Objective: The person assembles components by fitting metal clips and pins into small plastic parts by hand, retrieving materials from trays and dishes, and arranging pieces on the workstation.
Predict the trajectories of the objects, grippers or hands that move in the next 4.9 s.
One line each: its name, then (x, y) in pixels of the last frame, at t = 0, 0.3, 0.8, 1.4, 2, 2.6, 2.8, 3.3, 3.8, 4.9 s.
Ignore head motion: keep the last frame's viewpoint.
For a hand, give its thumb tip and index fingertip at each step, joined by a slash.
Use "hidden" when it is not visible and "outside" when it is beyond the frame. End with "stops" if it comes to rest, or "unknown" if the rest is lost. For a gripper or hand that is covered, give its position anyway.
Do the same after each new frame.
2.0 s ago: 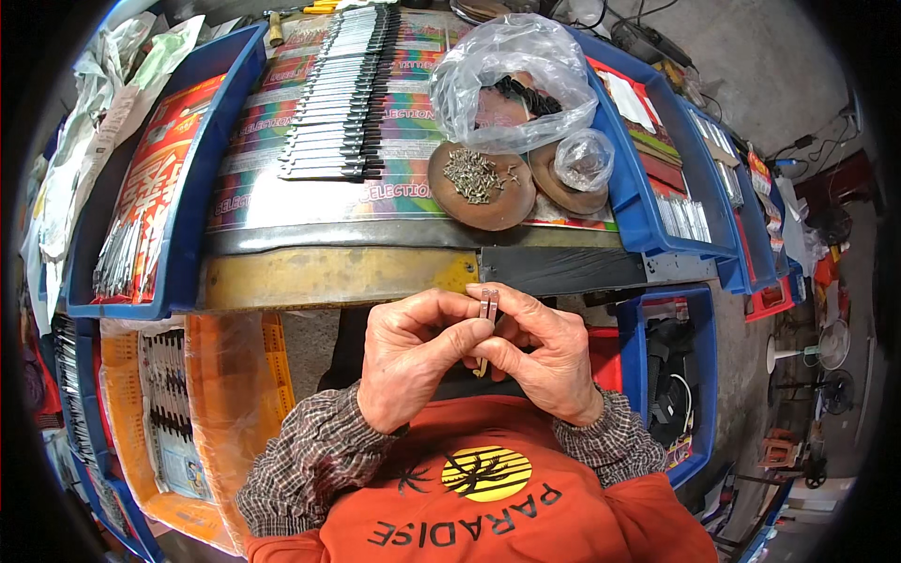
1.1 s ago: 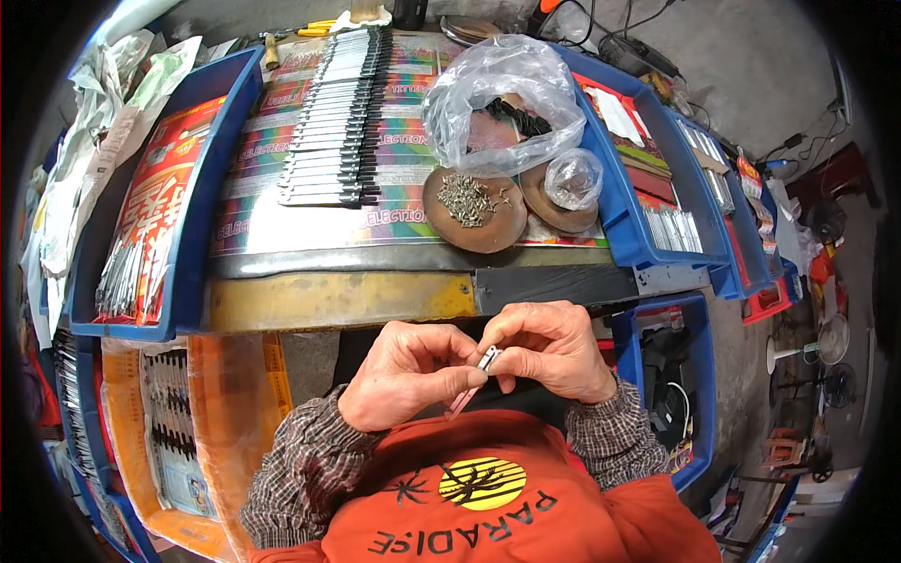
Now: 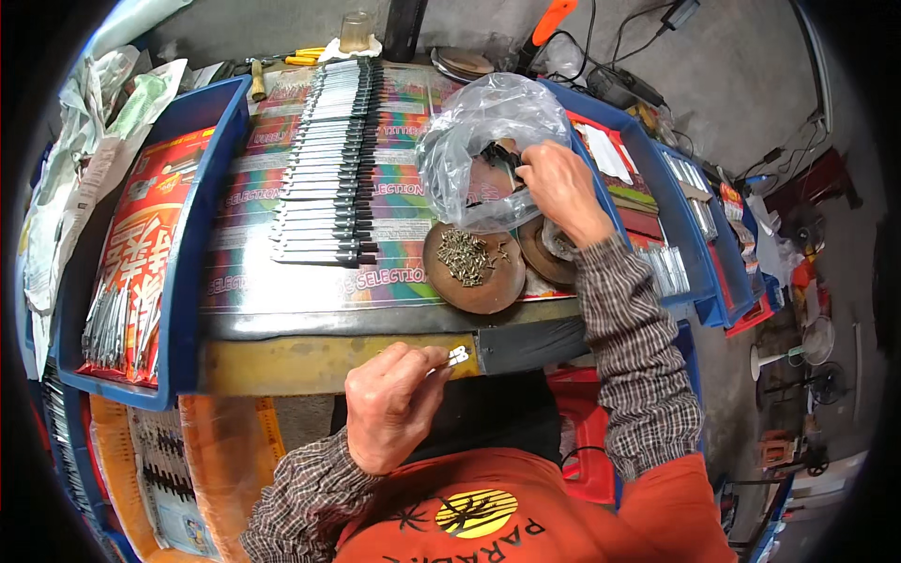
pair of silver metal strips: (449, 360) (433, 360) (433, 366) (450, 398) (459, 413) (473, 425) (472, 428) (467, 432) hidden hidden
black plastic connector: hidden hidden (500, 166) (502, 368) (493, 394) (491, 413) (490, 418) (483, 422) (471, 433) (474, 435)
left hand: (437, 372)/(439, 359) (421, 370)/(424, 358) (423, 374)/(425, 363) (446, 404)/(449, 389) (461, 420)/(465, 404) (468, 430)/(475, 416) (464, 432)/(474, 421) (464, 437)/(464, 424) (454, 445)/(454, 434) unknown
right hand: (519, 169)/(527, 169) (504, 164)/(511, 159) (504, 181)/(508, 168) (517, 363)/(508, 351) (513, 383)/(501, 375) (505, 401)/(493, 395) (502, 410)/(493, 404) (483, 431)/(479, 409) (474, 440)/(469, 420) (475, 443)/(470, 425)

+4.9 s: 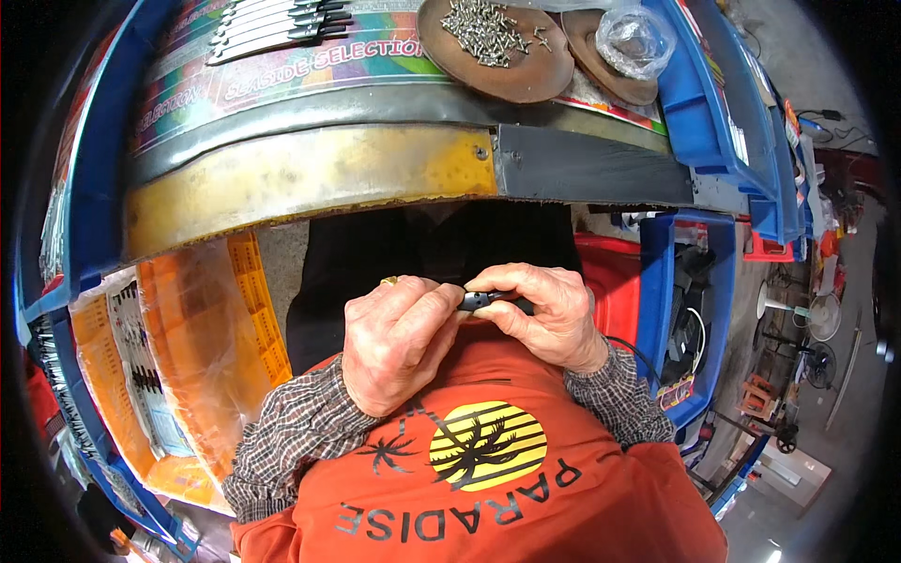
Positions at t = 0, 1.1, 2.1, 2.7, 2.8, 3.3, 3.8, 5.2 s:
black plastic connector: (480, 300) (431, 232) (456, 256) (465, 274) (466, 274) (462, 271) (457, 274) (444, 222)
small metal rivet: hidden hidden (463, 240) (473, 266) (474, 266) (463, 267) hidden hidden
right hand: (480, 312)/(475, 284) (497, 133)/(515, 76) (481, 241)/(488, 222) (483, 269)/(492, 250) (484, 267)/(491, 250) (485, 272)/(482, 251) (477, 292)/(470, 260) (494, 130)/(510, 74)

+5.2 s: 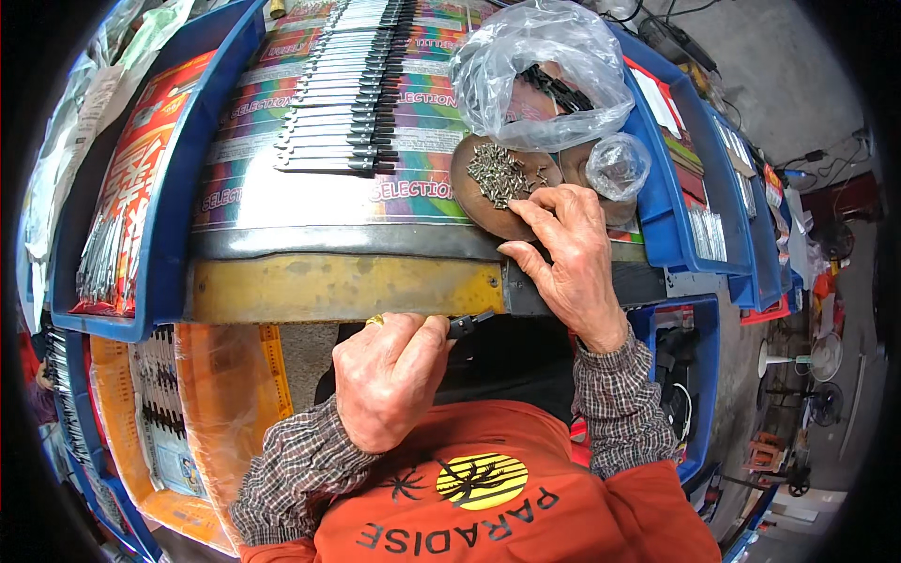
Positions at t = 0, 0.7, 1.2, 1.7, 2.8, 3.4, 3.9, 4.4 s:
black plastic connector: (465, 325) (467, 331) (463, 333) (461, 333) (462, 335) (465, 334) (465, 343) (466, 348)
small metal rivet: hidden hidden hidden hidden hidden (511, 234) (474, 337) (472, 344)
left hand: (432, 343)/(440, 325) (435, 348)/(444, 333) (436, 350)/(440, 335) (432, 351)/(440, 337) (437, 352)/(440, 337) (436, 350)/(439, 339) (443, 361)/(443, 346) (445, 361)/(450, 348)
right hand: (504, 250)/(518, 203) (506, 245)/(520, 201) (505, 241)/(530, 191) (507, 243)/(528, 199) (505, 242)/(520, 209) (520, 234)/(527, 226) (481, 341)/(493, 331) (477, 352)/(484, 339)

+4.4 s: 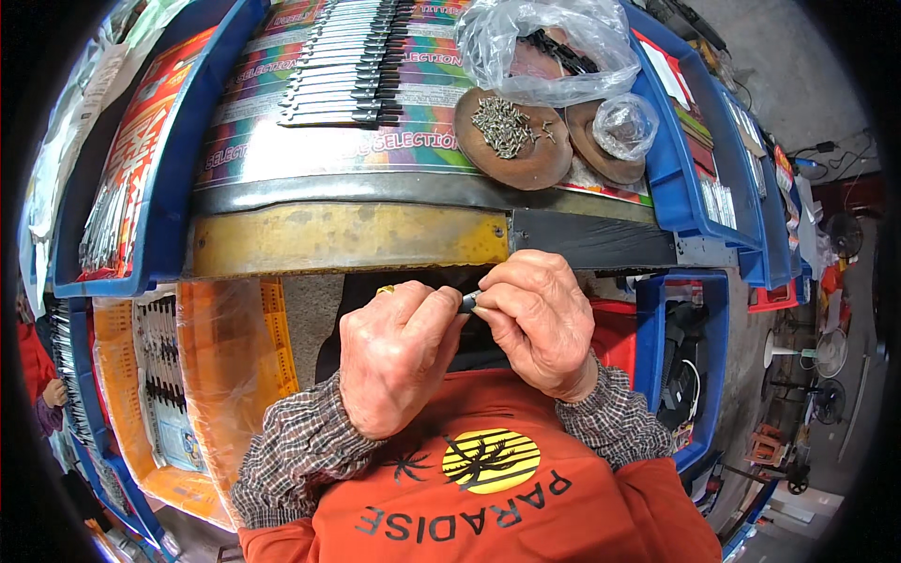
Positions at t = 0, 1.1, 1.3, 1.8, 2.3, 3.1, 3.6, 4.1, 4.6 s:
black plastic connector: (469, 303) (471, 299) (470, 296) (472, 267) (354, 33) hidden hidden hidden hidden
left hand: (447, 318)/(451, 302) (452, 311)/(463, 292) (451, 310)/(460, 293) (434, 276)/(441, 261) (339, 48)/(340, 30) (359, 6)/(372, 1) (360, 5)/outside outside (143, 117)/(140, 119)
right hand: (480, 307)/(487, 292) (470, 279)/(466, 295) (473, 275)/(468, 293) (492, 273)/(496, 250) (510, 230)/(515, 220) (497, 258)/(508, 238) (499, 254)/(507, 241) (516, 239)/(518, 233) (517, 229)/(521, 223)

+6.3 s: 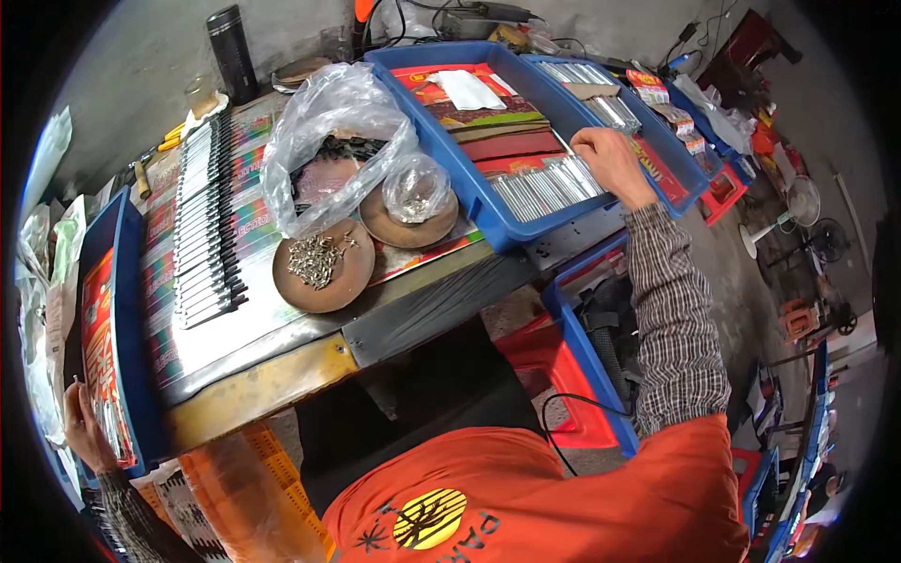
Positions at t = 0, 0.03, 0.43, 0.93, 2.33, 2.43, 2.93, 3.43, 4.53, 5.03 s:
silver metal strip: (76, 386) (75, 384) (108, 385) (163, 385) (329, 398) (335, 405) (348, 402) (356, 398) (364, 389) (346, 380)
silver metal strip: (574, 158) (576, 158) (572, 162) (571, 160) (421, 341) (393, 368) (361, 397) (362, 395) (367, 386) (350, 383)
left hand: (77, 392)/(77, 387) (76, 393)/(74, 386) (106, 395)/(104, 383) (161, 400)/(160, 388) (328, 392)/(327, 380) (335, 393)/(334, 382) (343, 396)/(344, 381) (348, 395)/(353, 385) (368, 399)/(363, 388) (347, 390)/(336, 381)
right hand: (575, 145)/(573, 144) (579, 144)/(577, 143) (572, 165)/(566, 154) (577, 160)/(575, 148) (409, 360)/(408, 342) (382, 388)/(366, 353) (359, 412)/(334, 366) (365, 411)/(337, 362) (366, 387)/(362, 378) (352, 311)/(351, 294)

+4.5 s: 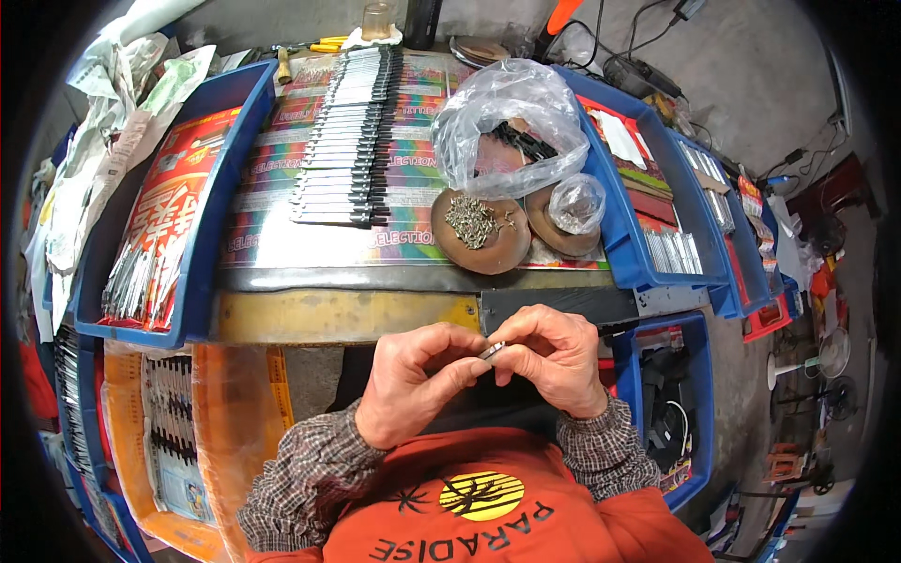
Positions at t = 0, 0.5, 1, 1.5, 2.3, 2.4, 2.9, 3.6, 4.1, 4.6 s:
silver metal strip: (487, 353) (463, 339) (450, 327) (451, 327) (465, 360) (467, 362) (478, 365) hidden hidden hidden
silver metal strip: (491, 352) (466, 343) (453, 333) (454, 331) (470, 364) (472, 366) (479, 371) hidden hidden hidden
black plastic connector: hidden hidden hidden (507, 134) (517, 332) (522, 337) (500, 353) (482, 381) (487, 392) (481, 400)
left hand: (486, 364)/(481, 353) (456, 350)/(456, 336) (439, 343)/(438, 329) (441, 342)/(441, 328) (461, 372)/(467, 353) (465, 376)/(467, 359) (465, 380)/(468, 365) (463, 392)/(470, 378) (464, 405)/(468, 392) (462, 410)/(464, 399)
right hand: (496, 352)/(492, 342) (504, 281)/(508, 265) (528, 151)/(535, 145) (511, 145)/(516, 138) (520, 338)/(515, 313) (518, 345)/(512, 321) (504, 355)/(496, 340) (485, 379)/(476, 371) (483, 401)/(481, 382) (481, 407)/(477, 390)

